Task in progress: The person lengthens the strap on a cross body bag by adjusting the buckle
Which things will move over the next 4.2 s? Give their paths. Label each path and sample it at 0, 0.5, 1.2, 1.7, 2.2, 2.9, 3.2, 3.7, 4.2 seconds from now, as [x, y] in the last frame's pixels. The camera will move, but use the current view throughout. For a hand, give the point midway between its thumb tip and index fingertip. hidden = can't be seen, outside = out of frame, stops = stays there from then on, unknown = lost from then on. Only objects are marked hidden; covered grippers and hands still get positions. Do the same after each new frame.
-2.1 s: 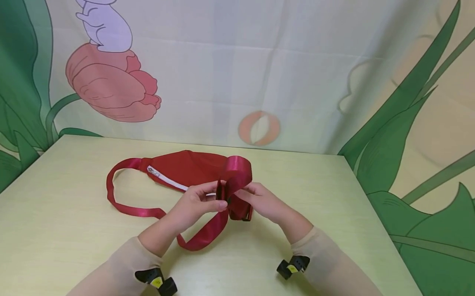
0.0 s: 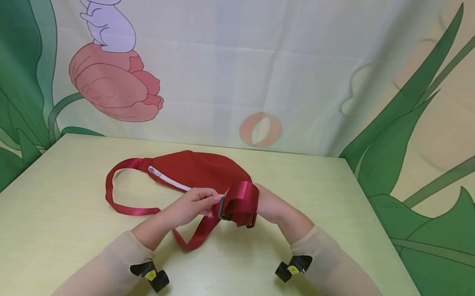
left hand: [223, 199] [220, 202] [213, 199] [218, 199] [220, 198] [220, 198] [219, 197] stops

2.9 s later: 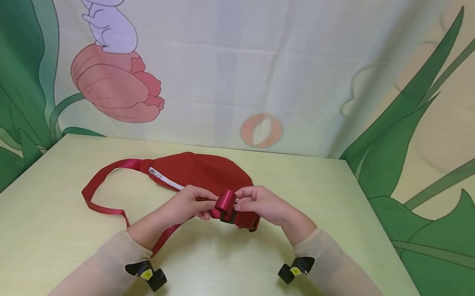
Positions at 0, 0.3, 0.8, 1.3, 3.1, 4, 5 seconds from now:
left hand: [220, 199] [219, 198] [219, 199] [218, 196] [176, 183] [228, 205] [235, 208]
right hand: [233, 198] [233, 197] [233, 197] [235, 196] [241, 194] [242, 207] [236, 205]

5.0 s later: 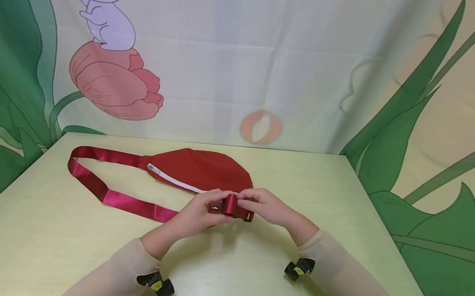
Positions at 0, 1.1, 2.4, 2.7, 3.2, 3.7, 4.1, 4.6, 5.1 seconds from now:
left hand: [235, 204] [233, 197] [233, 194] [236, 199] [235, 196] [237, 198] stops

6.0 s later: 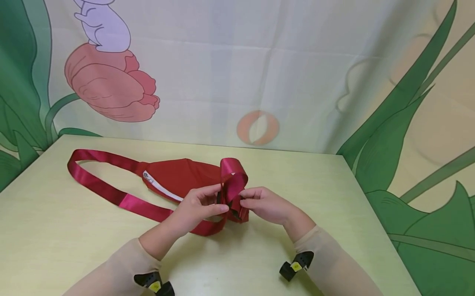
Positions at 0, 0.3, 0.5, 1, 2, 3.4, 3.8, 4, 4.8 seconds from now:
left hand: [232, 194] [235, 197] [234, 197] [237, 200] [234, 199] [222, 197] [217, 199] [217, 199] [218, 204]

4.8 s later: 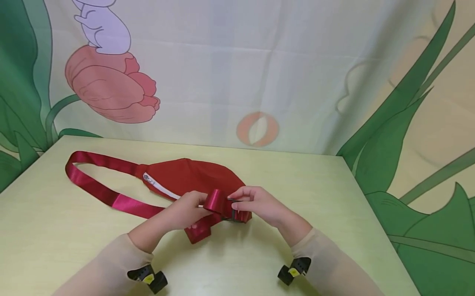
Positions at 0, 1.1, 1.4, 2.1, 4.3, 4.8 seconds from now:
red cross body bag with strap: [191, 180] [191, 179] [192, 180] [191, 180] [239, 169] [241, 169]
left hand: [218, 205] [216, 202] [206, 201] [215, 202] [119, 195] unknown
right hand: [231, 197] [238, 199] [242, 199] [238, 199] [309, 201] [316, 201]

